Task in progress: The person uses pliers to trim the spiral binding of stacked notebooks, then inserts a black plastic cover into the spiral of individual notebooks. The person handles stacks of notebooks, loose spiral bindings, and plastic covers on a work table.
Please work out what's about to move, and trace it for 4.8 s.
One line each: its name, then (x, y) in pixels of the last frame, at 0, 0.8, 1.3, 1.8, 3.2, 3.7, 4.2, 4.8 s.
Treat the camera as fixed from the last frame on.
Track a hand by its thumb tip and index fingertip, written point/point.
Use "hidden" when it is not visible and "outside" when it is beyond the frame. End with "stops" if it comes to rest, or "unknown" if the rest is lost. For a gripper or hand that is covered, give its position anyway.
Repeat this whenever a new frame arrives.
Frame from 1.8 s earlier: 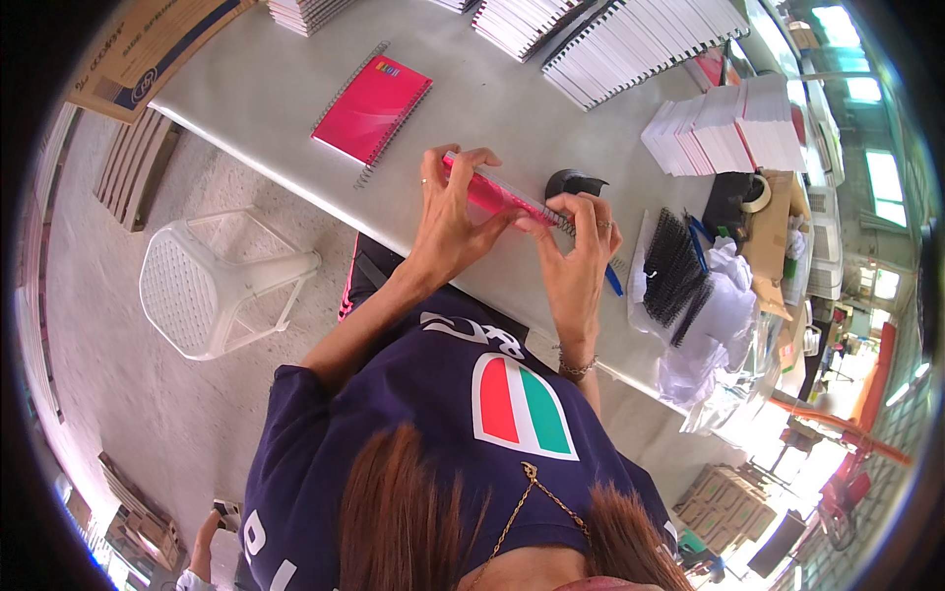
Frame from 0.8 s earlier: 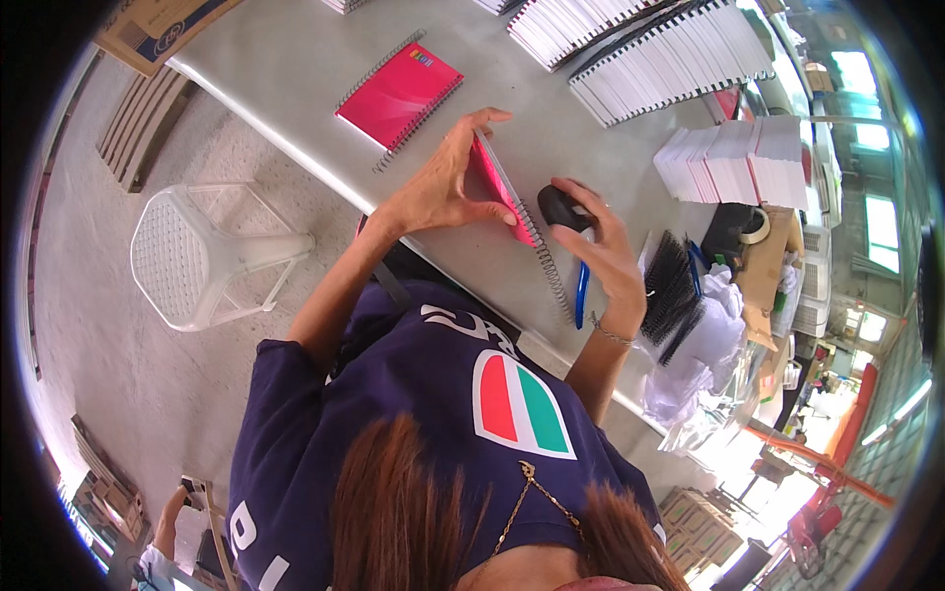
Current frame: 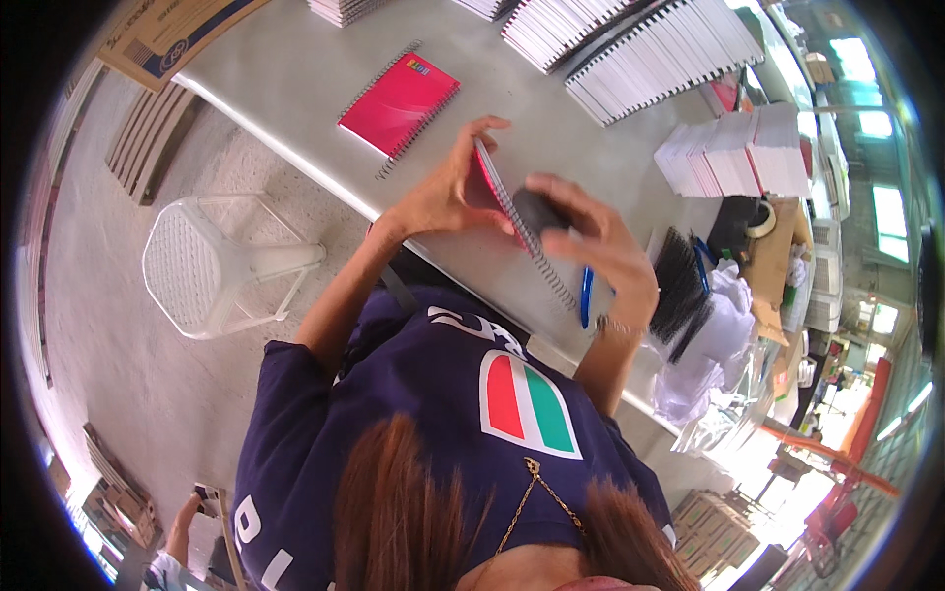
pink notebook: (493, 189) (503, 198) (507, 200) (546, 195) (550, 200) (411, 92) (403, 99) (403, 100)
black rounded plastic piece: (540, 214) (532, 177) (541, 161) (574, 152) stops
blue-handled pliers: (588, 287) (588, 287) (588, 287) (588, 287) (533, 260) (609, 267) stops
black spiral coil: (533, 241) (521, 218) (520, 207) (557, 182) (557, 181) (391, 61) (382, 71) (383, 76)
left hand: (510, 237)/(506, 127) (512, 234)/(507, 125) (516, 229)/(511, 127) (523, 185)/(513, 155) (492, 192)/(513, 171) (365, 82)/(352, 69) (359, 98)/(343, 94) (358, 103)/(336, 92)
right hand: (543, 238)/(543, 179) (539, 202)/(532, 147) (526, 188)/(534, 135) (598, 231)/(628, 209) (540, 225)/(510, 211) (653, 258)/(655, 246) (801, 240)/(806, 232) (805, 164)/(794, 158)

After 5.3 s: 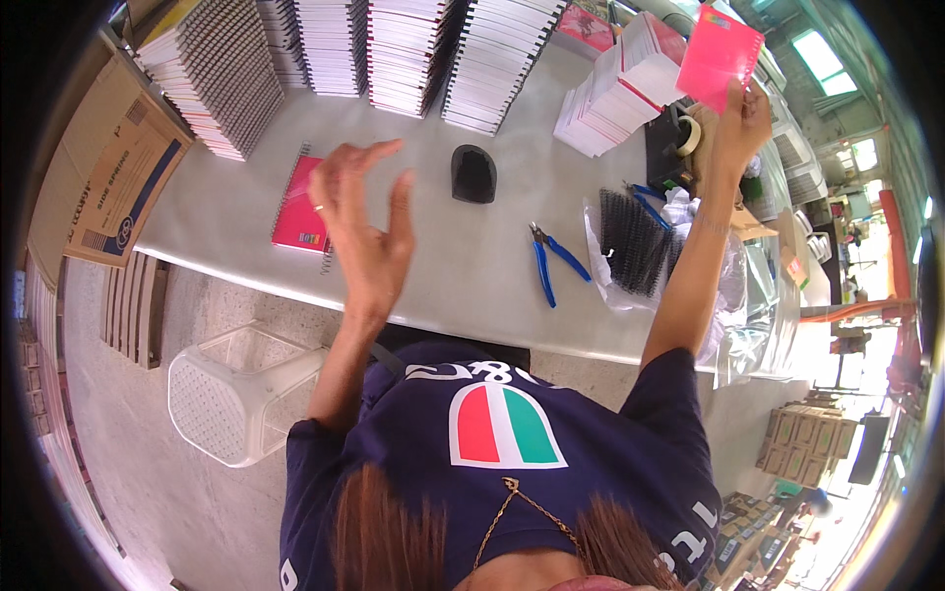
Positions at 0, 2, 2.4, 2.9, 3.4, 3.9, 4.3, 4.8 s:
pink notebook: (719, 58) (443, 263) (442, 261) (443, 257) (459, 247) (439, 244) (434, 244) (432, 243)
black rounded plastic piece: (472, 174) (472, 174) (472, 174) (472, 174) (472, 174) (472, 174) (491, 242) (497, 249)
black spiral coil: hidden (719, 303) (583, 269) (522, 263) (526, 247) (510, 270) (501, 276) (510, 282)
left hand: (404, 182)/(390, 146) (490, 270)/(455, 253) (490, 270)/(459, 253) (491, 271)/(461, 248) (469, 249)/(451, 214) (455, 259)/(422, 212) (454, 264)/(411, 211) (448, 263)/(408, 213)
right hand: (722, 77)/(724, 70) (713, 284)/(718, 282) (580, 251)/(583, 235) (510, 270)/(514, 258) (514, 251)/(517, 248) (490, 215)/(491, 200) (517, 261)/(495, 240) (520, 287)/(502, 255)

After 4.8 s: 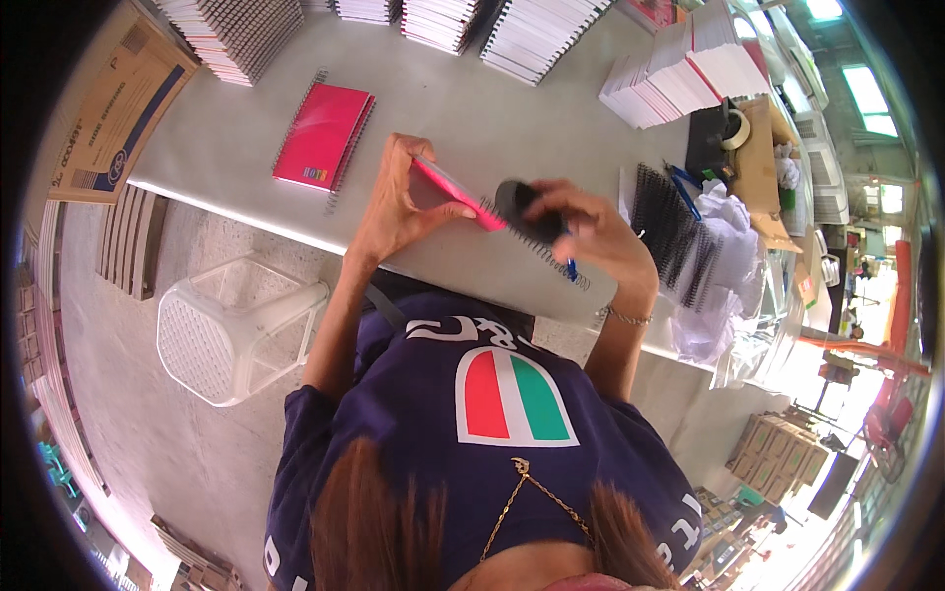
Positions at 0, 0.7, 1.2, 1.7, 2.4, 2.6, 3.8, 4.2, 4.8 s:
pink notebook: (455, 192) (446, 190) (445, 191) (440, 183) (473, 211) (475, 206) (494, 192) stops
black rounded plastic piece: (530, 211) (511, 189) (501, 195) (489, 206) (478, 179) (484, 173) (512, 151) stops
blue-handled pliers: (571, 260) (571, 260) (571, 260) (571, 260) (571, 260) (571, 260) (480, 240) (467, 240) (482, 268)
black spiral coil: (534, 247) (509, 240) (493, 225) (485, 223) (499, 225) (492, 213) (504, 180) (503, 176) (503, 170)
left hand: (470, 216)/(433, 157) (469, 215)/(424, 133) (468, 221)/(431, 130) (464, 222)/(435, 135) (471, 216)/(453, 155) (466, 209)/(453, 161) (452, 190)/(447, 173) (439, 195)/(444, 177) (441, 202)/(448, 184)
right hand: (548, 257)/(531, 217) (536, 232)/(530, 216) (513, 223)/(520, 203) (495, 220)/(505, 194) (489, 203)/(498, 192) (494, 199)/(501, 190) (470, 268)/(492, 215) (452, 262)/(473, 209) (484, 252)/(461, 232)

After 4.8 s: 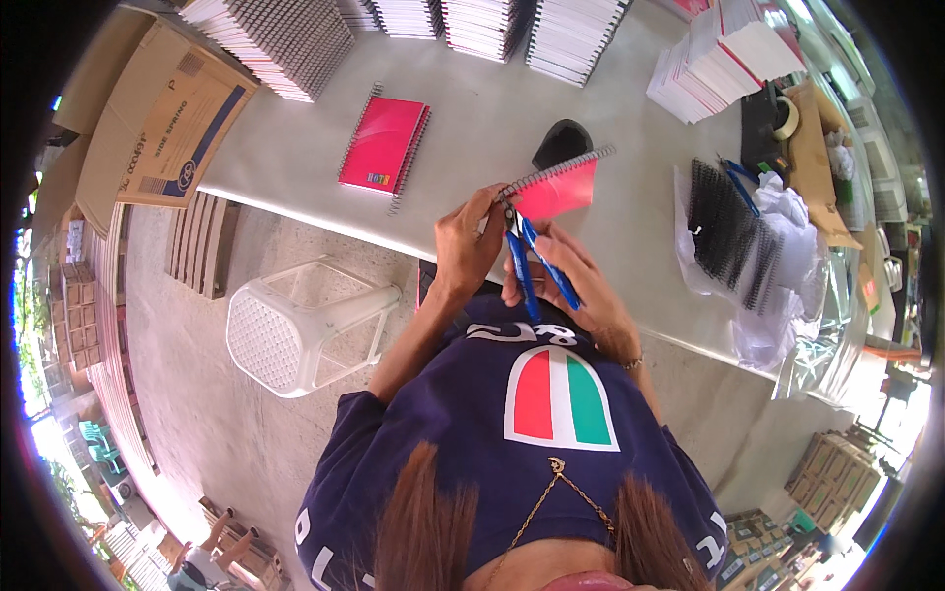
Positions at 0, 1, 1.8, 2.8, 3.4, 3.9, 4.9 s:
pink notebook: (554, 189) (388, 150) (384, 149) stops
pink notebook: hidden hidden hidden (535, 185) (515, 205) stops
blue-handled pliers: (533, 262) (627, 219) (637, 220) stops
black spiral coil: (557, 170) (410, 154) stops
black spiral coil: hidden hidden hidden hidden (783, 272) (798, 280) (599, 220)
left hand: (499, 202)/(504, 185) (415, 98)/(435, 95) (410, 97)/(433, 81) (501, 177)/(536, 169) (562, 234)/(533, 191) (571, 226)/(533, 196) (566, 226)/(545, 197)
right hand: (538, 248)/(518, 230) (623, 224)/(632, 205) (814, 67)/(812, 62) (757, 268)/(769, 270) (788, 292)/(788, 296) (786, 297)/(793, 296) (596, 226)/(601, 210)

